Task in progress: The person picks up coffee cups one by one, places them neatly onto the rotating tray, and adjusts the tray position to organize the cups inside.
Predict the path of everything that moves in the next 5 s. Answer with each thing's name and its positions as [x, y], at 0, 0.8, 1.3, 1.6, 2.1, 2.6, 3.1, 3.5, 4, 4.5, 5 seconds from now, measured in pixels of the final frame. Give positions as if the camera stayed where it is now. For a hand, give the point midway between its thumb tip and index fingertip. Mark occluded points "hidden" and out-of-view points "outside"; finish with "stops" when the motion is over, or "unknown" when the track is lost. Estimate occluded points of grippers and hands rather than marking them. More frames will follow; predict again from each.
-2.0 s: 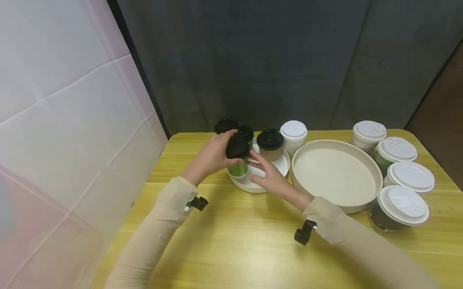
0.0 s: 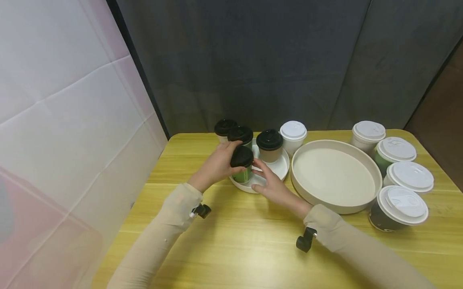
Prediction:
left hand: [234, 155] [234, 155] [257, 183] [261, 198] [261, 202] [252, 201] [242, 197] [237, 195] [233, 178] [226, 131] [219, 115]
right hand: [243, 171] [250, 171] [262, 171] [266, 176] [265, 179] [262, 182] [258, 186] [256, 188] [249, 178] [229, 138] [224, 110]

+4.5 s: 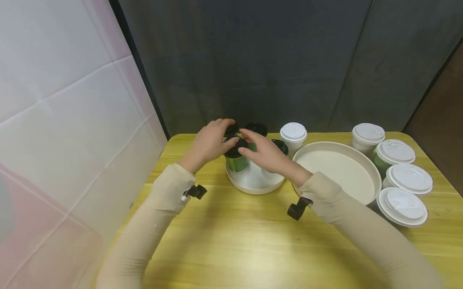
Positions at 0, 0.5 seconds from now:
left hand: [227, 132] [220, 116]
right hand: [230, 139] [225, 111]

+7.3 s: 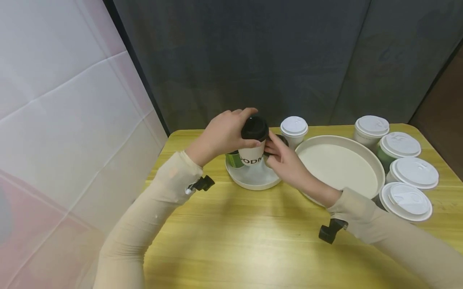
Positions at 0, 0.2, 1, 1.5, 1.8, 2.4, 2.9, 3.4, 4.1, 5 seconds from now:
white lettered paper cup with black lid: [253, 142] [254, 145] [256, 160] [257, 164] [257, 164] [256, 166] stops
left hand: [248, 128] [249, 133] [250, 149] [251, 155] [250, 157] [250, 159] [250, 161] [250, 161] [247, 159] [275, 192]
right hand: [257, 142] [257, 147] [259, 162] [259, 166] [258, 168] [258, 170] [257, 171] [257, 173] [263, 174] [293, 194]

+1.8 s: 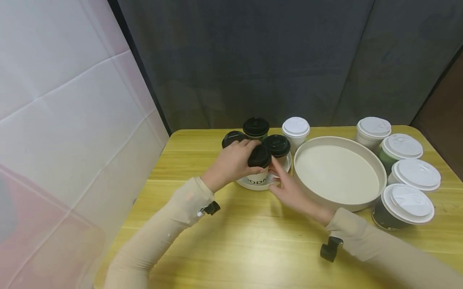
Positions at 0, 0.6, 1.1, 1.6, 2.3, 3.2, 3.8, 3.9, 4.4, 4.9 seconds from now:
left hand: [252, 157] [251, 159] [251, 161] [251, 161] [249, 159] [276, 192] [283, 203] [285, 203] [315, 208] [345, 215]
right hand: [260, 168] [259, 170] [259, 171] [259, 173] [265, 174] [294, 194] [302, 200] [305, 200] [331, 196] [365, 196]

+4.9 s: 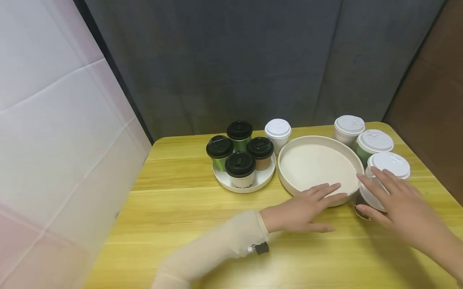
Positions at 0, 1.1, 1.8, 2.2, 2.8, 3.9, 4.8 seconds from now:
dark paper cup with white lid: [376, 198] [377, 199] [378, 190] [362, 176] [324, 162] [297, 164] [297, 165]
right hand: [346, 190] [362, 195] [363, 187] [348, 175] [310, 161] [283, 160] [282, 161]

